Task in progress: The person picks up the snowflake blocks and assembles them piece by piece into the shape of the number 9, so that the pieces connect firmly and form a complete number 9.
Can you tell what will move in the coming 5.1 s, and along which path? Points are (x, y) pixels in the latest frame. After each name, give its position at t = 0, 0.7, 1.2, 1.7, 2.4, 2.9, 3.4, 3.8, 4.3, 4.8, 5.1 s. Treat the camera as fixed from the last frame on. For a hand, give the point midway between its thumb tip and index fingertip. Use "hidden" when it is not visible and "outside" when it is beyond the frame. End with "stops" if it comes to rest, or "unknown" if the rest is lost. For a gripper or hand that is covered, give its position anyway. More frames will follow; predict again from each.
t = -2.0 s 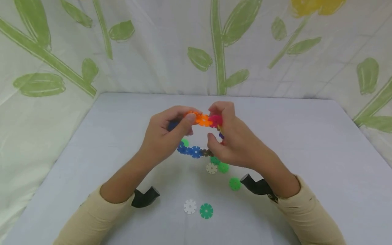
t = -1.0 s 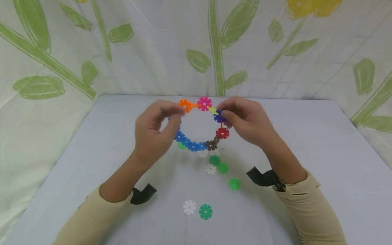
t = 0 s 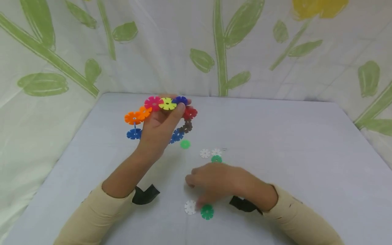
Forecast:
multicolored snowflake block assembly: (162, 120) (165, 122) (173, 126) (174, 127) (170, 126) (170, 128) (175, 133) (172, 130) (175, 131) stops
white snowflake block: (190, 208) (197, 176) (204, 145) (209, 126) (199, 134) (200, 135) (205, 127) (201, 122) (203, 124) (202, 121) (202, 120)
white snowflake block: hidden (213, 169) (213, 169) (213, 169) (213, 169) (213, 169) (213, 169) (213, 169) (214, 153) (215, 136) (216, 126)
left hand: (180, 103) (186, 108) (194, 117) (189, 115) (184, 114) (196, 117) (204, 122) (204, 123) (205, 126) (205, 124) (205, 122)
right hand: (192, 199) (186, 204) (202, 144) (208, 126) (197, 134) (198, 134) (206, 125) (214, 127) (211, 170) (208, 165) (212, 133)

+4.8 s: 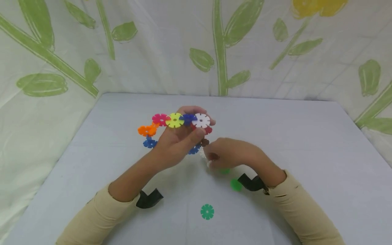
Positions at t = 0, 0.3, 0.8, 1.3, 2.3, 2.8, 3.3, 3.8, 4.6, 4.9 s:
multicolored snowflake block assembly: (175, 132) (174, 132) (175, 132) (175, 133) (175, 133) (168, 131) (170, 132) (167, 132) stops
white snowflake block: (201, 121) (201, 119) (202, 121) (201, 121) (200, 121) (189, 119) (192, 122) (188, 120) (184, 118) (187, 120)
white snowflake block: (215, 136) (216, 126) (218, 122) (218, 122) (213, 120) (203, 118) (206, 120) (201, 119) (198, 116) (201, 118)
white snowflake block: (206, 153) (206, 153) (206, 153) (206, 153) (206, 153) (206, 153) (210, 138) (214, 123) (209, 123) (215, 118)
left hand: (204, 123) (204, 122) (205, 123) (201, 122) (205, 123) (198, 118) (200, 120) (197, 118) stops
right hand: (208, 165) (212, 133) (215, 128) (213, 128) (209, 125) (208, 149) (201, 155) (210, 125) (207, 122) (212, 118)

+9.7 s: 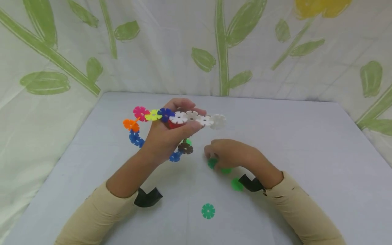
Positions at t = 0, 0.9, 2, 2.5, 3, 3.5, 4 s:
multicolored snowflake block assembly: (168, 132) (172, 133) (177, 135) (206, 124) (213, 144) (201, 158) (167, 145)
white snowflake block: (178, 118) (180, 120) (185, 128) (200, 114) hidden hidden hidden
white snowflake block: (192, 117) (192, 120) (197, 132) (211, 112) hidden hidden hidden
white snowflake block: (205, 121) (205, 127) (209, 139) (226, 112) (205, 132) hidden hidden
white snowflake block: (218, 122) (218, 129) (224, 146) (240, 113) (218, 128) (199, 144) (160, 123)
teal green snowflake block: (213, 163) (224, 147) (229, 159) (248, 123) (233, 131) (213, 143) (177, 123)
left hand: (194, 114) (195, 116) (203, 130) (207, 136) (203, 129) (213, 144) (182, 127)
right hand: (209, 165) (218, 133) (219, 148) (241, 106) (227, 116) (213, 129) (196, 153)

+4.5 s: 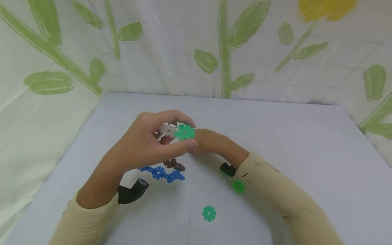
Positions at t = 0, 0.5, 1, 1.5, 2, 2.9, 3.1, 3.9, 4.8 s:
multicolored snowflake block assembly: (168, 152) (175, 151) (190, 160) (193, 164) (188, 160) (183, 159) (188, 156) (191, 167) (194, 165)
white snowflake block: (168, 130) (176, 131) (189, 145) (192, 147) (182, 145) hidden hidden hidden hidden
teal green snowflake block: (184, 133) (191, 132) (204, 147) (206, 148) (199, 146) (182, 139) (188, 136) (196, 144) (191, 146)
light green snowflake block: hidden (203, 138) (219, 143) (220, 146) (214, 145) (196, 136) (203, 135) (210, 143) (206, 144)
teal green snowflake block: (209, 214) (209, 214) (209, 214) (209, 214) (209, 214) (213, 190) (221, 149) (226, 145) (221, 146)
left hand: (190, 138) (193, 138) (204, 153) (208, 155) (202, 152) (193, 142) (196, 142) (206, 151) (203, 144)
right hand: (184, 146) (201, 145) (217, 154) (215, 156) (204, 175) (207, 193) (214, 153) (224, 145) (215, 144)

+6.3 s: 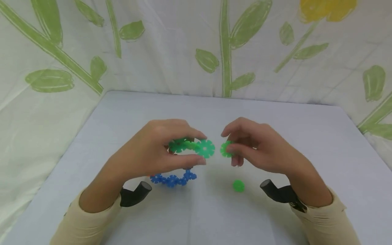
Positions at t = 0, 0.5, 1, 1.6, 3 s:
light green snowflake block: (227, 149) (221, 146) (219, 148) stops
light green snowflake block: (239, 186) (239, 186) (239, 186) (239, 186) (237, 150)
right hand: (222, 147) (218, 151) (215, 152) (227, 181) (236, 147)

